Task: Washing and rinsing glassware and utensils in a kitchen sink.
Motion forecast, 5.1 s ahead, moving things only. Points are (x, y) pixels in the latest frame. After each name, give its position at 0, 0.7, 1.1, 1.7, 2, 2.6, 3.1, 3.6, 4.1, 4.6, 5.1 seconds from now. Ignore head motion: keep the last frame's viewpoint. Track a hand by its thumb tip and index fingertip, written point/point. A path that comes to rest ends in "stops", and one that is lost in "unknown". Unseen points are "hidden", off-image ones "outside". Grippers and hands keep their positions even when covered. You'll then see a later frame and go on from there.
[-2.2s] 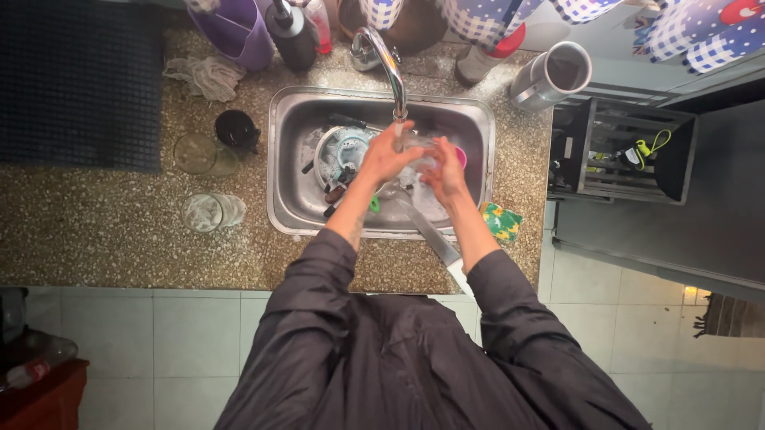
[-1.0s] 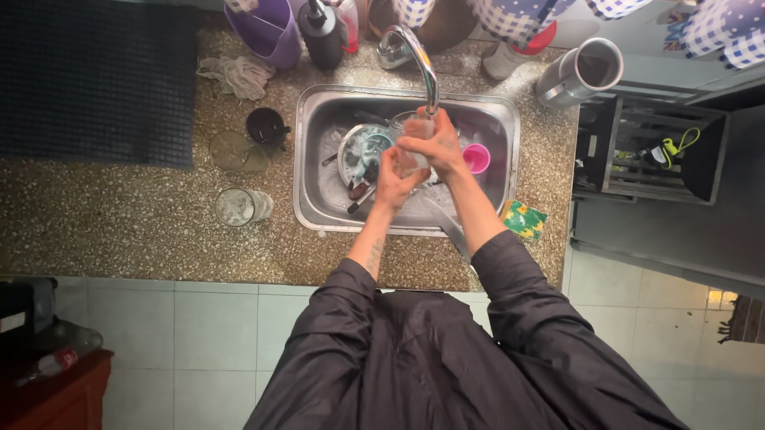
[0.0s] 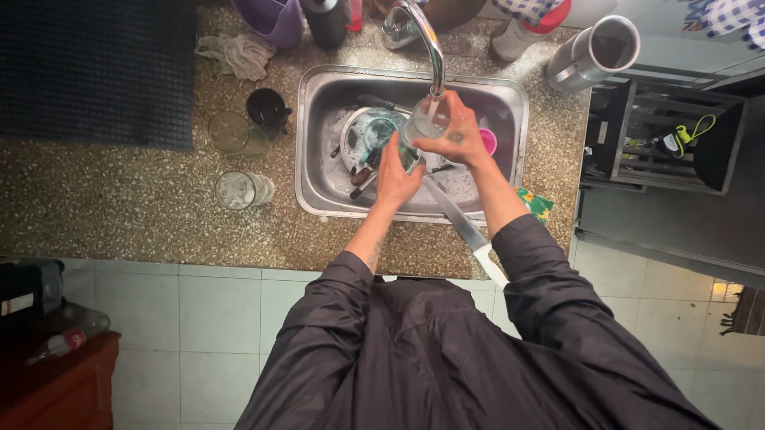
clear drinking glass: (423, 125) (419, 152) (404, 159) (395, 165) (388, 147) (387, 111) (181, 84) (145, 44) (162, 16) outside outside
clear drinking glass: (245, 190) (245, 190) (245, 190) (245, 190) (245, 190) (245, 190) (245, 190) (245, 190) (245, 190) (231, 208) (256, 207)
left hand: (423, 167)/(393, 131) (412, 182)/(397, 150) (416, 176)/(398, 150) (388, 162)/(393, 182) (392, 171)/(378, 155) (371, 167)/(344, 122) (155, 139)/(94, 117) (78, 53)/(29, 30) (83, 19)/outside (108, 98)/(64, 72) (131, 157)/(128, 148)
right hand: (414, 140)/(432, 96) (421, 143)/(419, 141) (427, 139)/(399, 164) (407, 158)/(398, 148) (399, 152)/(411, 130) (375, 199)/(387, 174) (294, 229)/(292, 202) (201, 249)/(205, 195) (182, 246)/(204, 204) (179, 224)/(196, 188) (205, 216)/(232, 186)

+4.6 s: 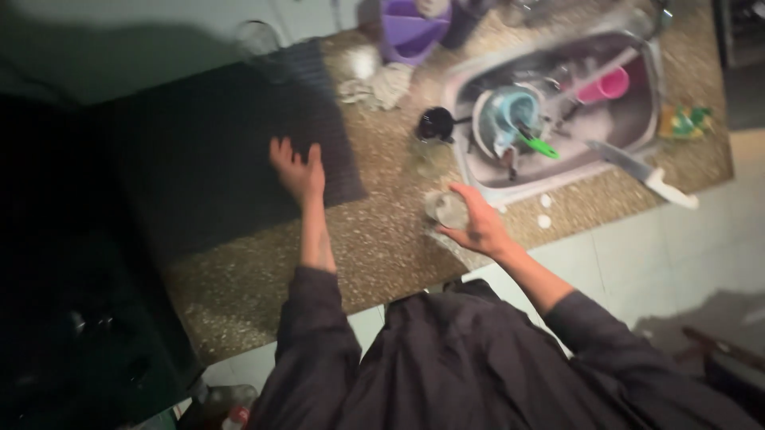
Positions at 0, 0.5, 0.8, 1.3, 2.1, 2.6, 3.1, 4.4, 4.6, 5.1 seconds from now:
clear drinking glass: (446, 209) (472, 198) (504, 186) (583, 174) (690, 102) (673, 89) (614, 73) (565, 79) (559, 80) (602, 72)
off-white cleaning rag: (378, 86) (378, 86) (378, 86) (334, 125) (493, 195) (581, 167) (473, 207) stops
left hand: (315, 148)/(275, 139) (374, 185)/(367, 178) (341, 115)/(355, 84) (349, 149)/(354, 128) (528, 218)/(529, 204) (587, 177)/(585, 161) (590, 153)/(575, 136) (636, 71)/(603, 51) (628, 56)/(582, 65) (597, 74)/(604, 77)
right hand: (442, 231)/(454, 186) (470, 211)/(489, 171) (502, 202)/(528, 160) (574, 184)/(623, 158) (725, 113)/outside (723, 94)/(752, 43) (649, 79)/(654, 34) (596, 29)/(582, 48) (617, 32)/(602, 43) (666, 62)/(683, 10)

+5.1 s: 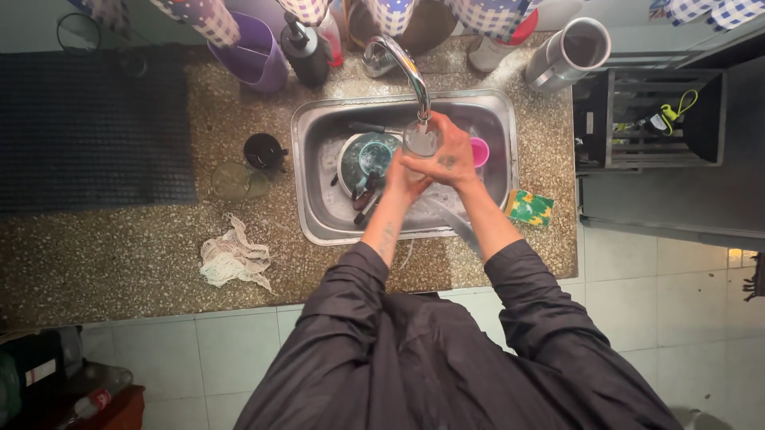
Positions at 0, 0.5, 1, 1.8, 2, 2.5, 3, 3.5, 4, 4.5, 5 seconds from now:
clear drinking glass: (420, 143) (426, 139) (431, 142) (425, 139) (422, 143) (416, 158) (426, 138) (463, 109) (422, 116) (428, 123) (432, 131)
left hand: (399, 146)/(415, 149) (445, 169)/(419, 149) (454, 176)/(439, 147) (436, 162)/(414, 145) (433, 173)/(418, 145) (413, 182)/(404, 144) (431, 126)/(410, 114) (439, 95)/(444, 109) (400, 121)/(420, 113) (444, 154)/(415, 128) (443, 172)/(410, 141)
right hand: (404, 156)/(425, 112) (402, 151)/(438, 119) (410, 159)/(441, 117) (403, 155)/(446, 118) (402, 157)/(437, 118) (426, 137)/(409, 140) (447, 128)/(437, 124) (455, 115)/(482, 91) (398, 113)/(415, 88) (416, 144)/(432, 106) (429, 149)/(432, 105)

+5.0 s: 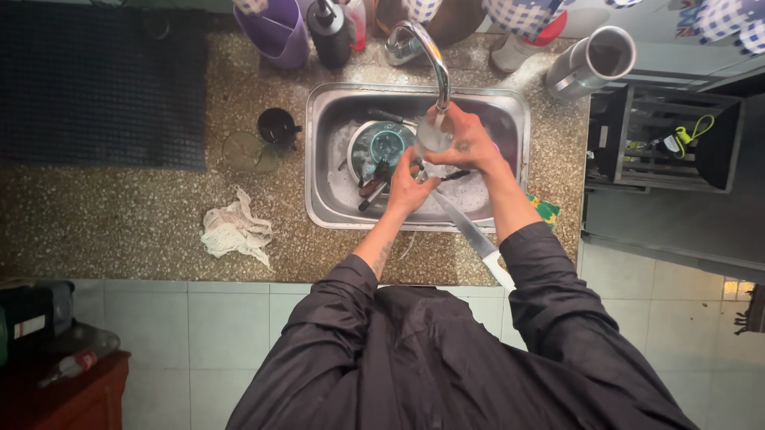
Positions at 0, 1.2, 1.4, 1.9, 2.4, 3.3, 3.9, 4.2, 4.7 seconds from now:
clear drinking glass: (433, 139) (457, 147) (448, 149) (441, 163) (393, 157) (55, 43) (99, 43) (93, 13) (93, 13)
off-white cleaning rag: (237, 229) (237, 229) (237, 229) (237, 229) (237, 229) (208, 239) (221, 242) (238, 241) (294, 247)
left hand: (440, 181)/(411, 146) (475, 176)/(477, 139) (467, 174)/(464, 141) (444, 211)/(428, 174) (412, 203)/(392, 154) (59, 59)/outside (100, 53)/(50, 21) (102, 78)/(38, 35) (136, 206)/(124, 193)
right hand: (428, 156)/(435, 113) (457, 154)/(436, 146) (461, 141)/(440, 138) (461, 146)/(460, 145) (430, 199)/(434, 190) (207, 264)/(192, 227) (186, 263)/(184, 225) (213, 260)/(200, 228) (270, 277)/(254, 251)

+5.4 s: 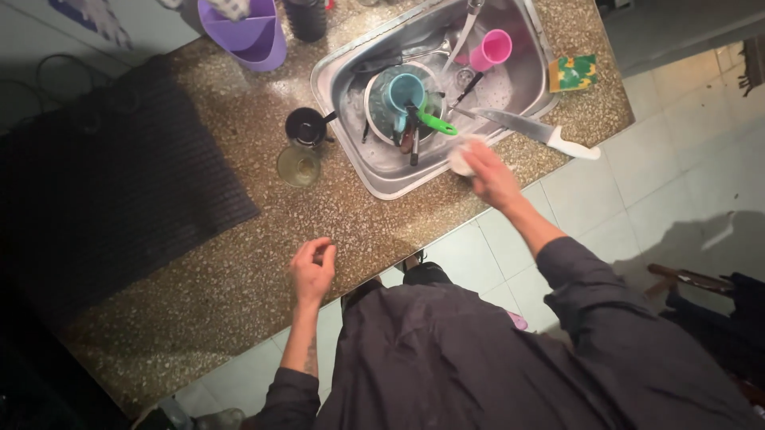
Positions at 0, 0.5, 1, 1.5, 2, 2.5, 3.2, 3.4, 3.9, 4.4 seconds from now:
yellowish clear drinking glass: (299, 166) (299, 166) (285, 140) (368, 114) (474, 52) (452, 71) (462, 69) (456, 77) (443, 59) (442, 27)
off-white cleaning rag: (465, 155) (311, 196) stops
green and yellow sponge: (573, 73) (573, 73) (573, 73) (582, 16) outside (523, 27) (492, 28) (490, 18) outside outside
left hand: (333, 247)/(327, 238) (302, 227)/(250, 199) (315, 140)/(262, 123) (402, 102)/(356, 86) (467, 21)/(459, 21) (454, 35)/(423, 57) (438, 41)/(462, 34) (444, 46)/(441, 48) (431, 18)/(447, 13) outside
right hand: (472, 181)/(456, 157) (359, 195)/(354, 168) (424, 185)/(425, 162) (576, 42)/(584, 4) outside (486, 52)/(482, 32) (464, 27)/(458, 17) (458, 19)/(459, 17) (469, 25)/outside outside

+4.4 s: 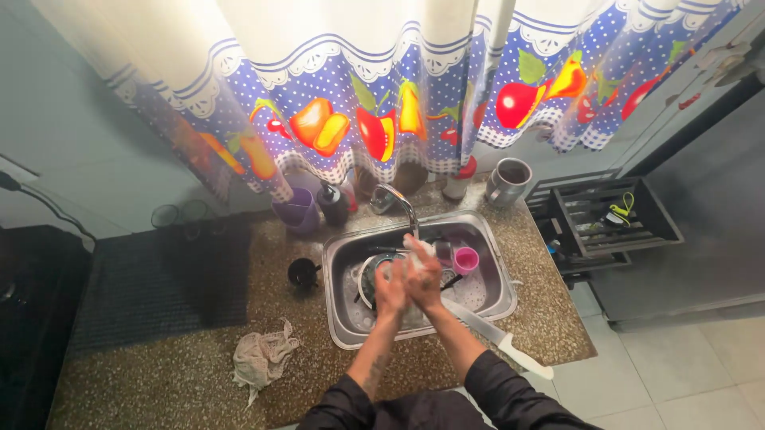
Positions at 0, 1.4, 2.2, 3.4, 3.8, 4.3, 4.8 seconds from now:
yellowish clear drinking glass: (400, 290) (412, 342) (407, 335) (409, 338) (389, 334) (391, 329) (396, 328)
green and yellow sponge: (417, 252) (420, 287) (411, 281) (410, 283) (399, 302) (402, 310) (408, 318)
left hand: (393, 260)/(389, 261) (411, 310)/(409, 312) (407, 310)/(404, 308) (396, 310)/(420, 320) (379, 307)/(398, 306) (403, 343)/(404, 308) (395, 339)/(410, 305)
right hand: (405, 261)/(406, 240) (416, 292)/(416, 282) (407, 288)/(409, 278) (406, 292)/(404, 284) (393, 316)/(401, 290) (399, 336)/(398, 332) (397, 351)/(395, 336)

